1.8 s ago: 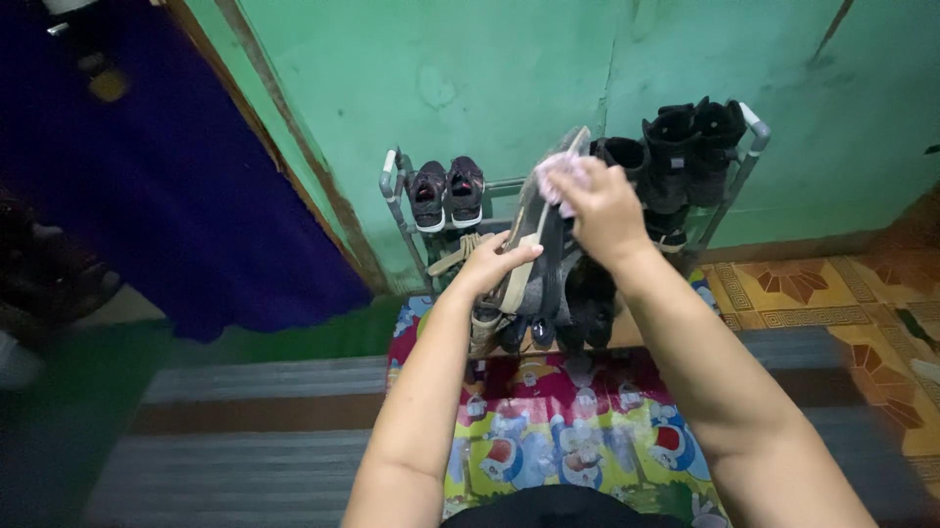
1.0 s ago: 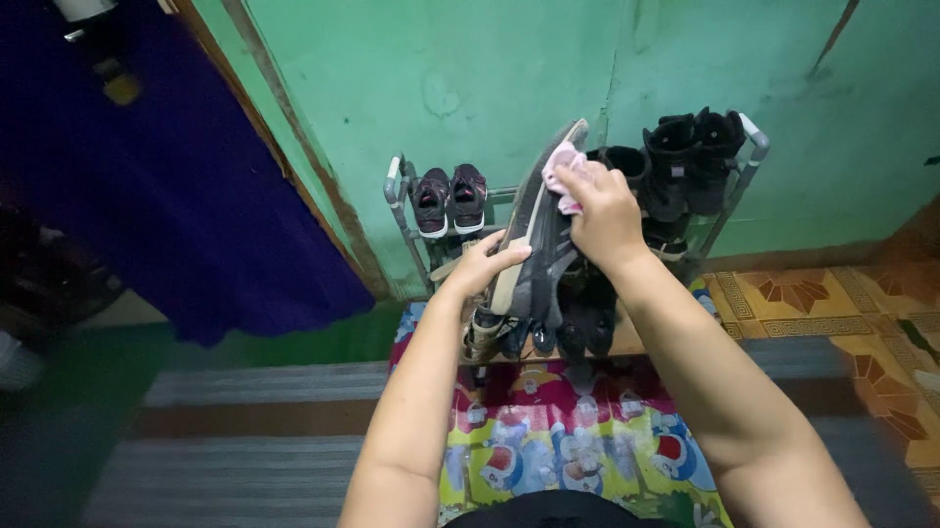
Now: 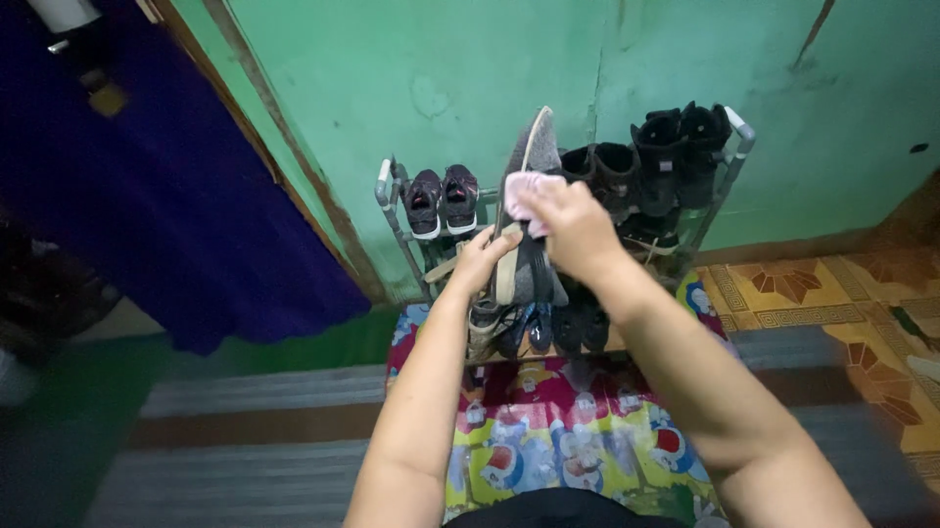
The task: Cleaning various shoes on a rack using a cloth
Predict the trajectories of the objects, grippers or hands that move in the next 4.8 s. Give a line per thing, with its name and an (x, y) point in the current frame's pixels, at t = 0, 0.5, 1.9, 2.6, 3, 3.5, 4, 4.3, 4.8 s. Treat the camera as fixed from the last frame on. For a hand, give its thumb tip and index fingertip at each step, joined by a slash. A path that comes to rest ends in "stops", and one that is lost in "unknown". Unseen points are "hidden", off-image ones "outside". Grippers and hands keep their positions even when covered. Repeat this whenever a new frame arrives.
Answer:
gray sneaker with cream sole: (529, 217) (529, 223) (498, 203) (472, 207) (496, 216) (510, 218) (524, 223) (530, 227) (535, 235)
pink cloth: (529, 197) (540, 204) (530, 237) (531, 247) (549, 235) (551, 212) (559, 209) (547, 206) (575, 184)
left hand: (515, 241)/(512, 229) (511, 245)/(506, 236) (502, 235)/(490, 239) (467, 224)/(485, 232) (472, 230)/(495, 233) (497, 238)/(504, 233) (501, 243)/(504, 237) (510, 247)/(507, 238) (503, 258)/(494, 249)
right hand: (551, 215)/(525, 192) (560, 232)/(535, 201) (546, 265)/(526, 239) (544, 273)/(523, 245) (559, 259)/(537, 231) (563, 239)/(542, 208) (572, 247)/(549, 212) (566, 236)/(538, 204) (582, 211)/(560, 180)

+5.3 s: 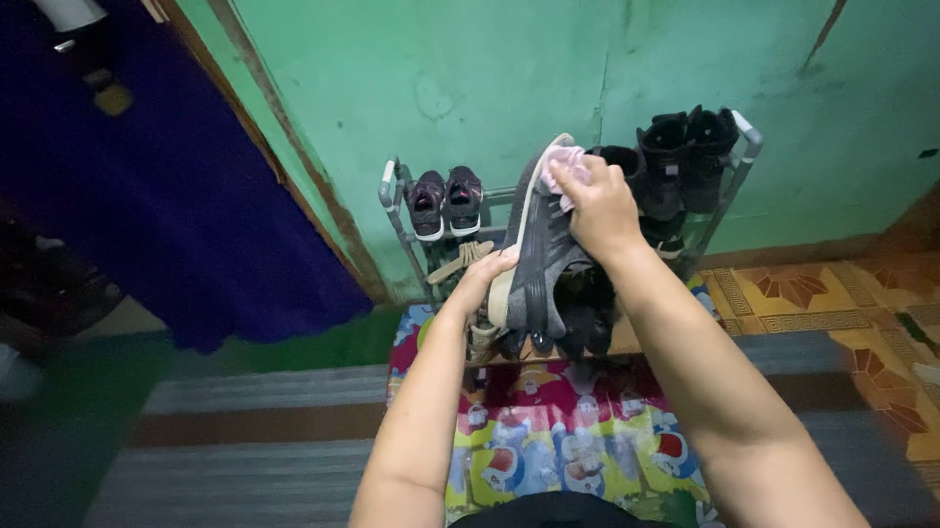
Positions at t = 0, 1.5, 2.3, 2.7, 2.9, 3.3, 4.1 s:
gray sneaker with cream sole: (543, 242) (535, 242) (537, 248) (536, 243) (515, 227) (517, 233) (493, 224)
pink cloth: (564, 169) (545, 207) (571, 180) (577, 189) (535, 232) (551, 222) (528, 260)
left hand: (510, 256)/(520, 251) (504, 244)/(502, 237) (502, 250)/(500, 236) (496, 246)/(494, 234) (480, 236)/(478, 235) (485, 237)/(484, 240) (478, 238)/(481, 249)
right hand: (583, 196)/(556, 163) (564, 229)/(547, 195) (579, 212)/(567, 174) (580, 227)/(569, 186) (547, 258)/(527, 228) (559, 249)/(541, 219) (550, 285)/(517, 264)

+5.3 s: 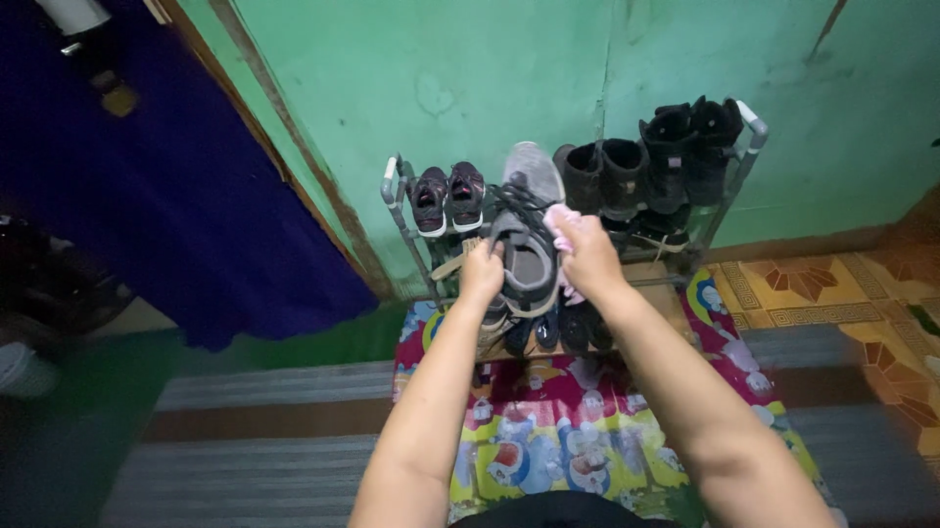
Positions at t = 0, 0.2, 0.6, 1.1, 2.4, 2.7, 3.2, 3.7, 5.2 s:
gray sneaker with cream sole: (526, 229) (538, 237) (535, 249) (534, 248) (535, 232) (535, 218) (515, 180) (516, 161) (514, 158)
pink cloth: (560, 227) (580, 214) (552, 205) (562, 189) (567, 277) (567, 268) (556, 232) (557, 211) (550, 212)
left hand: (499, 244)/(495, 239) (510, 251)/(505, 245) (507, 265)/(509, 247) (496, 270)/(503, 246) (527, 259)/(515, 246) (526, 249)/(516, 242) (519, 224)/(515, 221) (522, 216)/(517, 210) (520, 227)/(511, 222)
right hand: (567, 249)/(550, 220) (580, 234)/(569, 202) (562, 234)/(547, 199) (571, 220)/(553, 186) (567, 257)/(565, 237) (566, 247)/(565, 227) (556, 219)/(558, 199) (556, 206)/(558, 190) (544, 212)/(548, 203)

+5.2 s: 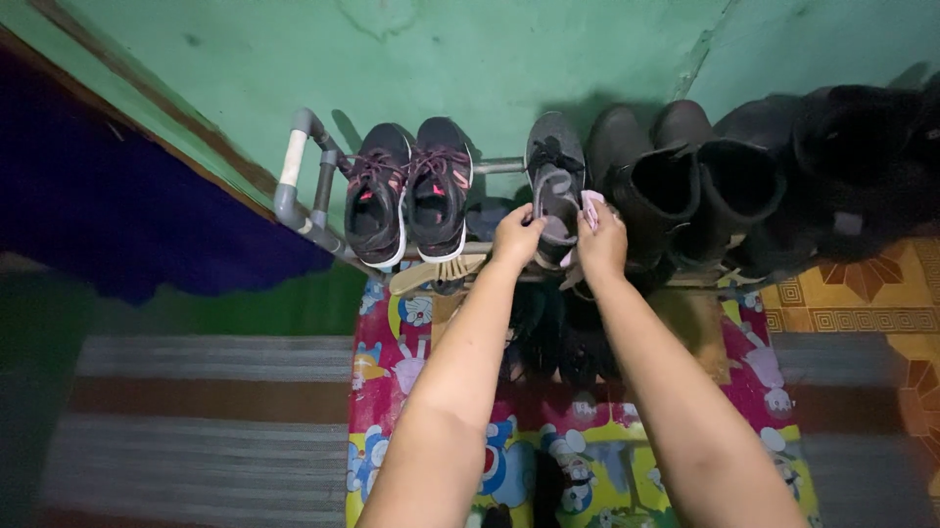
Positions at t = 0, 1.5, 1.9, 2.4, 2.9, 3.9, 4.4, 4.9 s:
gray sneaker with cream sole: (555, 188) (551, 254) stops
gray sneaker with cream sole: (524, 330) (502, 327) (494, 331) (516, 326) (512, 333) (525, 314) (545, 311) (543, 305)
pink cloth: (589, 214) (532, 336) (520, 344) (520, 368) (529, 394) (486, 390) (625, 330) (661, 316)
left hand: (544, 219)/(531, 205) (485, 343)/(480, 329) (471, 349)/(455, 330) (496, 360)/(480, 348) (474, 355)/(487, 355) (474, 384)/(486, 344) (483, 381)/(490, 338) (487, 389)/(485, 337)
right hand: (581, 213)/(588, 199) (525, 351)/(532, 329) (509, 350)/(518, 332) (519, 353)/(529, 345) (531, 372)/(524, 361) (515, 406)/(503, 365) (621, 356)/(615, 321) (647, 360)/(651, 313)

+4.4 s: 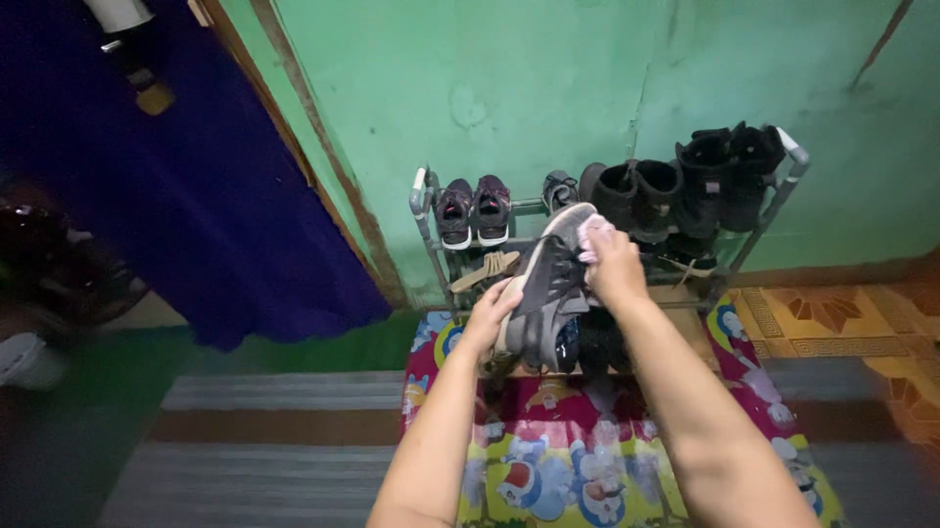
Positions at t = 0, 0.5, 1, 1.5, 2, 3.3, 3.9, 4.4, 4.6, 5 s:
gray sneaker with cream sole: (549, 287) (546, 279) (535, 245) (540, 248) (554, 257) (556, 272) (561, 269) (560, 250) (554, 256) (552, 245)
pink cloth: (593, 238) (603, 202) (572, 228) (556, 226) (621, 182) (587, 194) (621, 180) (622, 195) (600, 182) (562, 201)
left hand: (514, 295)/(515, 280) (517, 291)/(512, 272) (530, 276)/(508, 248) (523, 270)/(512, 247) (513, 279)/(514, 259) (539, 291)/(533, 265) (527, 283)/(524, 262) (518, 272)/(518, 251) stops
right hand: (595, 258)/(587, 232) (604, 235)/(598, 200) (574, 246)/(575, 214) (559, 254)/(552, 218) (617, 213)/(621, 173) (599, 225)/(582, 196) (612, 216)/(612, 174) (613, 215)/(620, 178) (603, 215)/(604, 173) (574, 222)/(564, 200)

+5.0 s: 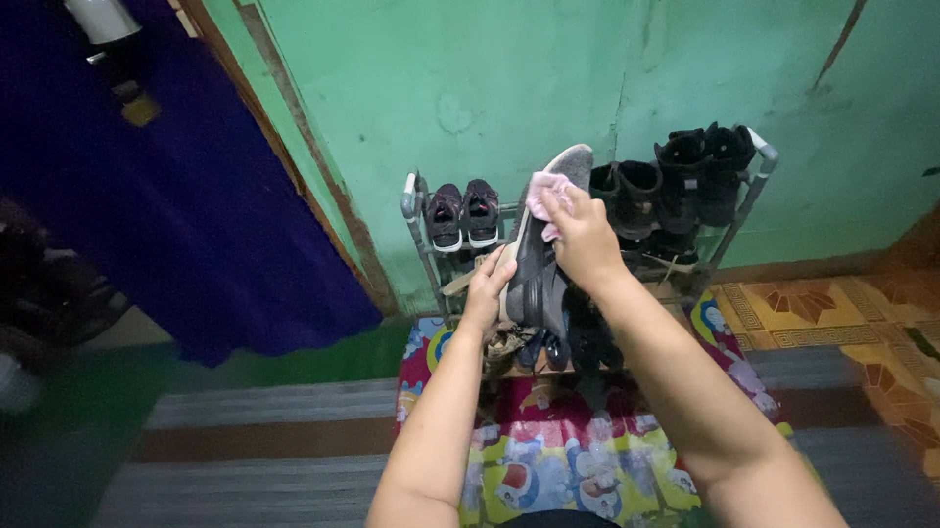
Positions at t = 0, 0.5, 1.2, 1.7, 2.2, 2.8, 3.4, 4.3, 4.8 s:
gray sneaker with cream sole: (540, 242) (530, 234) (526, 217) (502, 199) (513, 209) (510, 209) (544, 237) (537, 243) (553, 240)
pink cloth: (549, 197) (563, 224) (574, 211) (553, 219) (603, 212) (566, 212) (591, 240) (557, 219) (546, 220)
left hand: (510, 265)/(508, 247) (504, 252)/(500, 237) (524, 238)/(531, 230) (529, 218)/(523, 211) (522, 214)/(523, 212) (523, 217)/(530, 222) (528, 220)/(530, 234) (549, 262)/(532, 245) (531, 249)/(521, 243)
right hand: (562, 217)/(551, 195) (575, 251)/(554, 227) (586, 245)/(570, 221) (570, 255)/(549, 218) (595, 247)/(588, 211) (575, 247)/(556, 218) (574, 224)/(581, 215) (570, 250)/(552, 222) (564, 257)/(538, 228)

